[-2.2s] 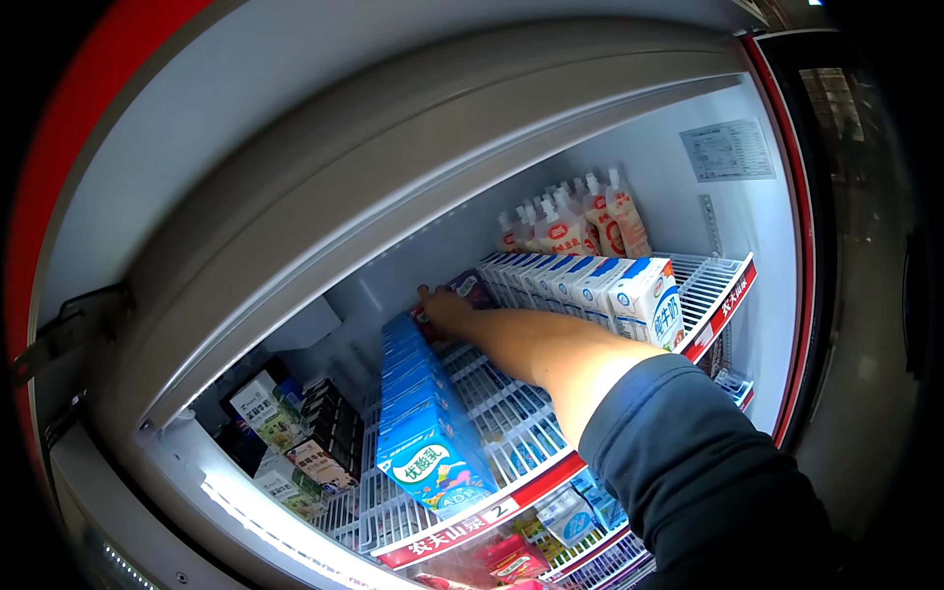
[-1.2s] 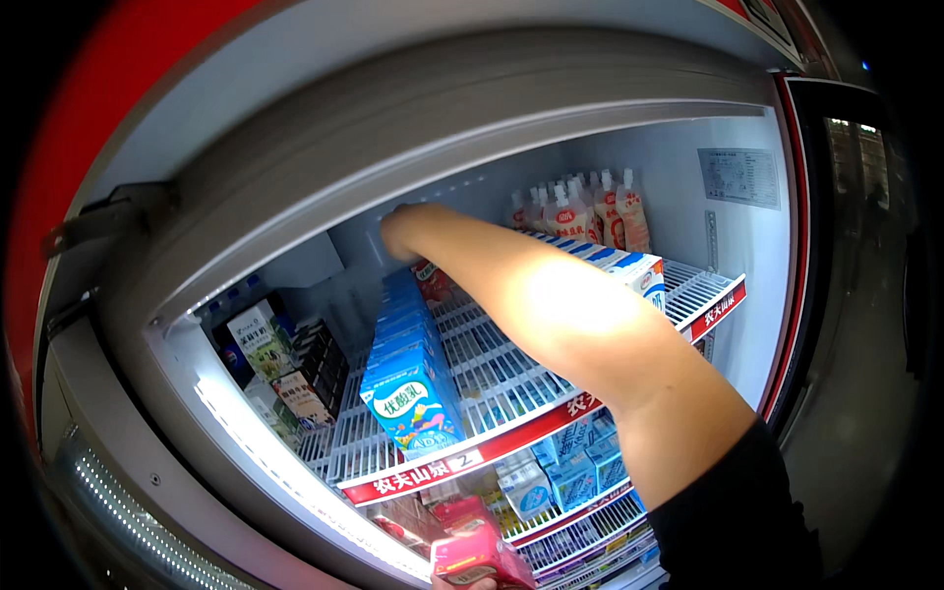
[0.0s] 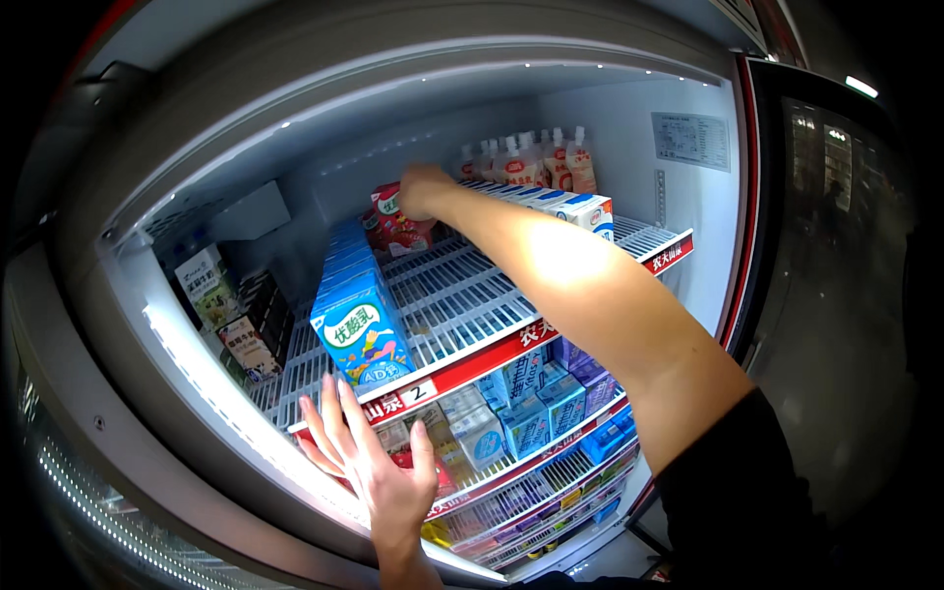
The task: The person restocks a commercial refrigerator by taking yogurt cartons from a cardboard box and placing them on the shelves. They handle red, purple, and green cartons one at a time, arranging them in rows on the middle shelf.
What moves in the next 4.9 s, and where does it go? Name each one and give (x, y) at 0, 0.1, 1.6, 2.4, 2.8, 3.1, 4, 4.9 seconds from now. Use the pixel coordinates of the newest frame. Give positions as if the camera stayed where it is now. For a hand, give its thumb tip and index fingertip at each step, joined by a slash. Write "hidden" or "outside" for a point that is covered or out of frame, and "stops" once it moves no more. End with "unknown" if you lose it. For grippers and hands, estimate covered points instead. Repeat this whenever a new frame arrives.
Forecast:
red strawberry yogurt carton: (401, 218) (379, 239) (375, 229) stops
red strawberry yogurt carton: hidden hidden hidden outside outside outside outside (535, 587)
red strawberry yogurt carton: hidden hidden hidden (639, 584) (639, 584) (639, 584) (635, 589) (572, 580)
left hand: (410, 432)/(337, 388) (397, 447)/(328, 398) (388, 428)/(338, 389) outside/(620, 575) outside outside outside (533, 580)/(534, 572)
right hand: (410, 203)/(412, 196) (384, 227)/(385, 218) (468, 230)/(439, 219) outside outside outside outside outside/(559, 581)

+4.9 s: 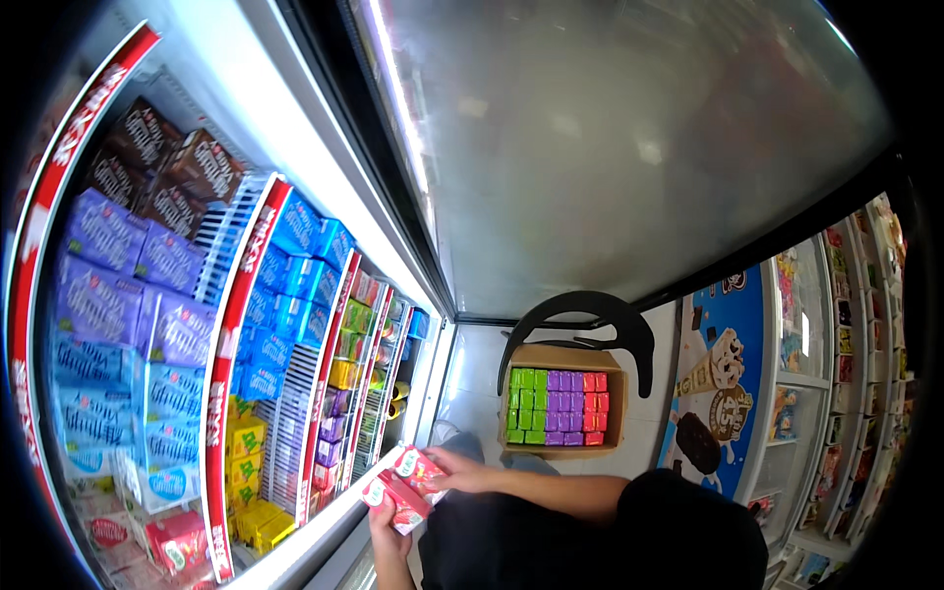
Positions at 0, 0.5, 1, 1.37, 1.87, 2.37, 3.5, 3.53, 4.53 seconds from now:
red strawberry yogurt carton: (395, 501) (352, 546) (320, 559) (313, 561) (276, 531) hidden hidden hidden (452, 494)
red strawberry yogurt carton: (420, 472) (355, 516) hidden hidden hidden hidden hidden hidden hidden
left hand: (386, 498)/(384, 480) (339, 566)/(326, 509) outside/(303, 523) outside/(291, 536) (297, 571)/(274, 521) (289, 558)/(270, 514) (319, 538)/(313, 497) (322, 535)/(318, 493) (479, 520)/(447, 490)
right hand: (425, 484)/(418, 463) (349, 527)/(342, 485) unknown

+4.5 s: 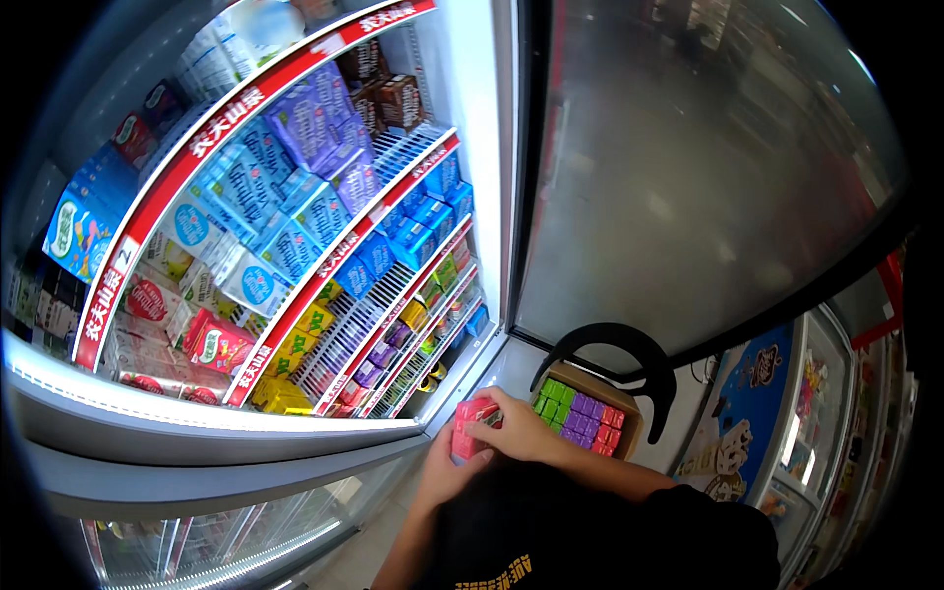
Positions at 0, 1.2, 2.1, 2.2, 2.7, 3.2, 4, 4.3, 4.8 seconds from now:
red strawberry yogurt carton: (474, 428) (142, 122) (132, 136) stops
left hand: (489, 454)/(471, 421) (186, 315)/(114, 305) (168, 308)/(107, 291) (250, 371)/(238, 350) (505, 443)/(510, 436) (510, 498)/(514, 495) (514, 499)/(518, 497) (519, 496)/(524, 493) (542, 487)/(541, 472)
right hand: (469, 430)/(477, 400) (127, 147)/(144, 94) (156, 129)/(158, 122) (449, 282)/(400, 295) (563, 453)/(571, 452) (564, 440)/(582, 418) (605, 447)/(617, 438) (605, 449)/(616, 438) (608, 447)/(624, 439)

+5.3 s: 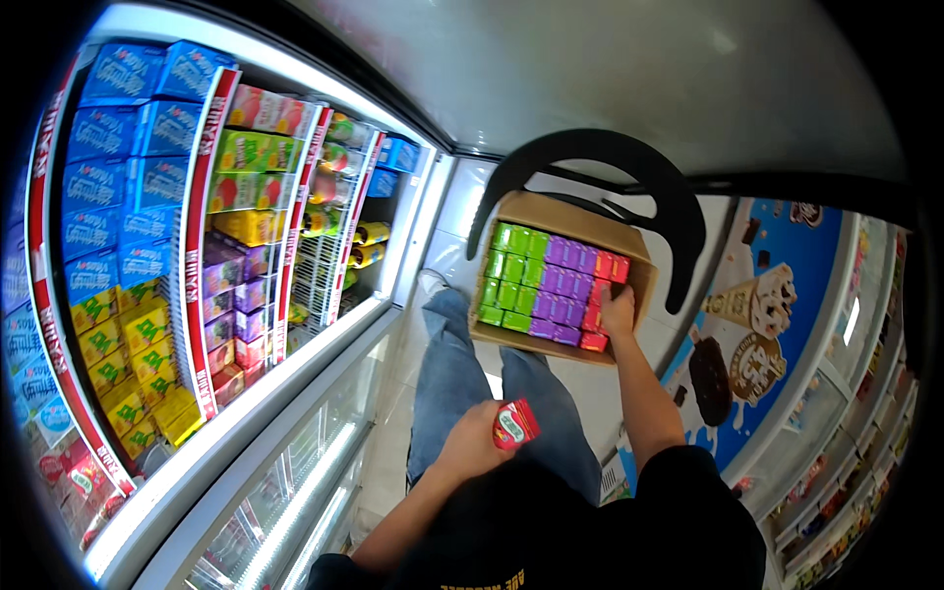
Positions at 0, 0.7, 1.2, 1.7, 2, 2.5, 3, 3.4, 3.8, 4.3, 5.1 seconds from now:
red strawberry yogurt carton: (515, 425) (464, 420) (280, 477) hidden (149, 581) (192, 520) (143, 500) (120, 544) (110, 535) hidden hidden
red strawberry yogurt carton: (602, 292) (597, 294) (336, 387) hidden hidden hidden hidden hidden hidden hidden hidden
left hand: (517, 443)/(505, 407) (491, 428)/(476, 392) (294, 472)/(304, 388) outside/(108, 550) (159, 565)/(130, 515) (194, 516)/(191, 471) (139, 502)/(138, 439) (124, 548)/(98, 486) (115, 507)/(101, 442) unknown
right hand: (598, 287)/(618, 283) (604, 303)/(619, 292) (391, 404)/(335, 324) unknown

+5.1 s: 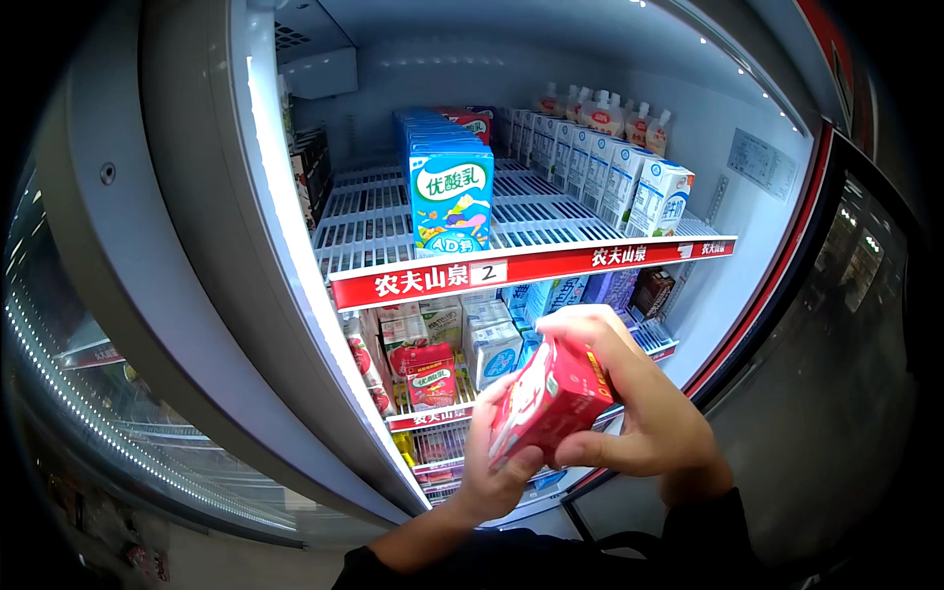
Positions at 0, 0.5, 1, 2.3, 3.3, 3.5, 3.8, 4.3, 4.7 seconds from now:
red strawberry yogurt carton: (549, 401) (594, 141) (478, 143) (548, 188) hidden hidden hidden hidden hidden
left hand: (549, 453)/(513, 375) (564, 470)/(571, 424) (542, 511)/(537, 484) (581, 574)/(605, 543) outside outside outside outside outside
right hand: (544, 433)/(557, 333) (582, 145)/(618, 119) (467, 137)/(484, 117) (629, 484)/(612, 489) outside outside outside outside outside

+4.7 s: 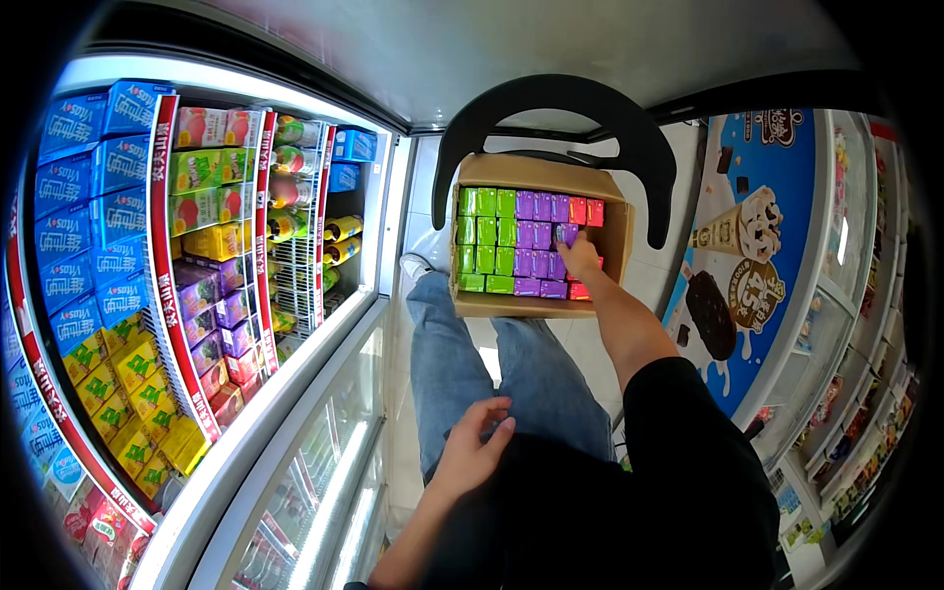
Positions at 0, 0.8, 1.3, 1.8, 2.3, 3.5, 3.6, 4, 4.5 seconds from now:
red strawberry yogurt carton: (594, 264) (594, 264) (594, 264) (592, 270) (599, 262) (484, 398) (477, 397) (303, 486) outside
red strawberry yogurt carton: (576, 266) (576, 266) (576, 266) (576, 266) (576, 266) (582, 262) (584, 261) (424, 291) (156, 562)
right hand: (558, 243)/(577, 241) (560, 268)/(580, 265) (557, 260)/(571, 244) (588, 279)/(582, 254) (593, 281)/(599, 270) (574, 262)/(595, 246) (576, 260)/(599, 245) (479, 295)/(449, 226) (222, 577)/(134, 589)

